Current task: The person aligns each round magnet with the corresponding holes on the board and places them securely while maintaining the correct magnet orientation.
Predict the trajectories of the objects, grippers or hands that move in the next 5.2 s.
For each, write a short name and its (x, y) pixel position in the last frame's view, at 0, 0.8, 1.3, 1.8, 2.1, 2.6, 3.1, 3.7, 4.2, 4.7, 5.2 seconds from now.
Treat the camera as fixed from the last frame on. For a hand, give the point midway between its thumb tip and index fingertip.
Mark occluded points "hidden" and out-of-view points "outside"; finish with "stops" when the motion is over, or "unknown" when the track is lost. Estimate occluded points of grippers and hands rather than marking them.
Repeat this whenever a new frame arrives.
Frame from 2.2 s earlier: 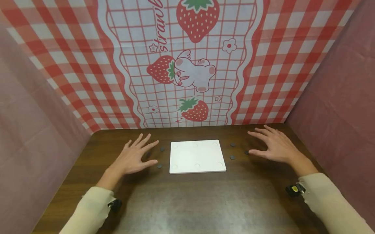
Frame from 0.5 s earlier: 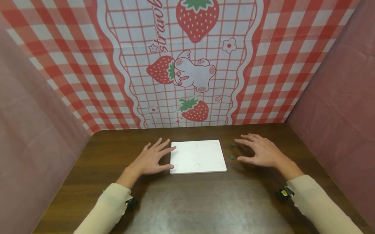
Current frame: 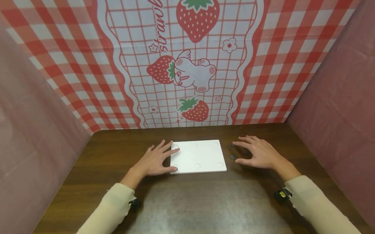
right hand: (237, 151) (236, 152) (236, 152) (233, 154) (232, 156) (232, 159) (234, 159) (235, 159) (234, 159) (235, 156) (232, 157)

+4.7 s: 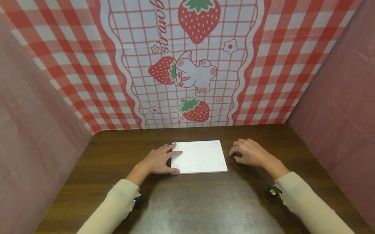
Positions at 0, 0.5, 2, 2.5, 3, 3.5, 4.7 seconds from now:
small round black magnet: (233, 157) (230, 157) (211, 158) (205, 159) (201, 160) (198, 164) (199, 166)
right hand: (236, 156) (233, 157) (214, 159) (208, 160) (204, 162) (202, 166) (201, 168)

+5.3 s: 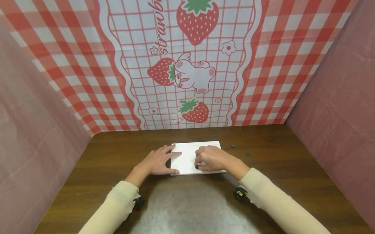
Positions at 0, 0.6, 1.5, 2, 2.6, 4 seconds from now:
right hand: (201, 166) (206, 163) (218, 160) (221, 158) (226, 155) (233, 146)

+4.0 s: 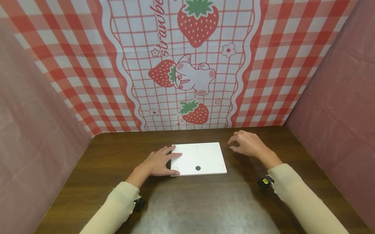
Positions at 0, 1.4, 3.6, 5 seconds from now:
small round black magnet: (233, 147) (233, 147) (234, 145) (225, 144)

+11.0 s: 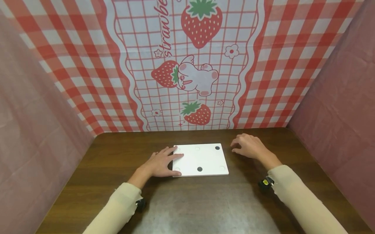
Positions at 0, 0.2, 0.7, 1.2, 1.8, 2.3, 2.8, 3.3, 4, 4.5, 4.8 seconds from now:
right hand: (235, 149) (237, 148) (240, 146) (244, 147) (247, 153) (249, 156) (250, 157) (250, 157) stops

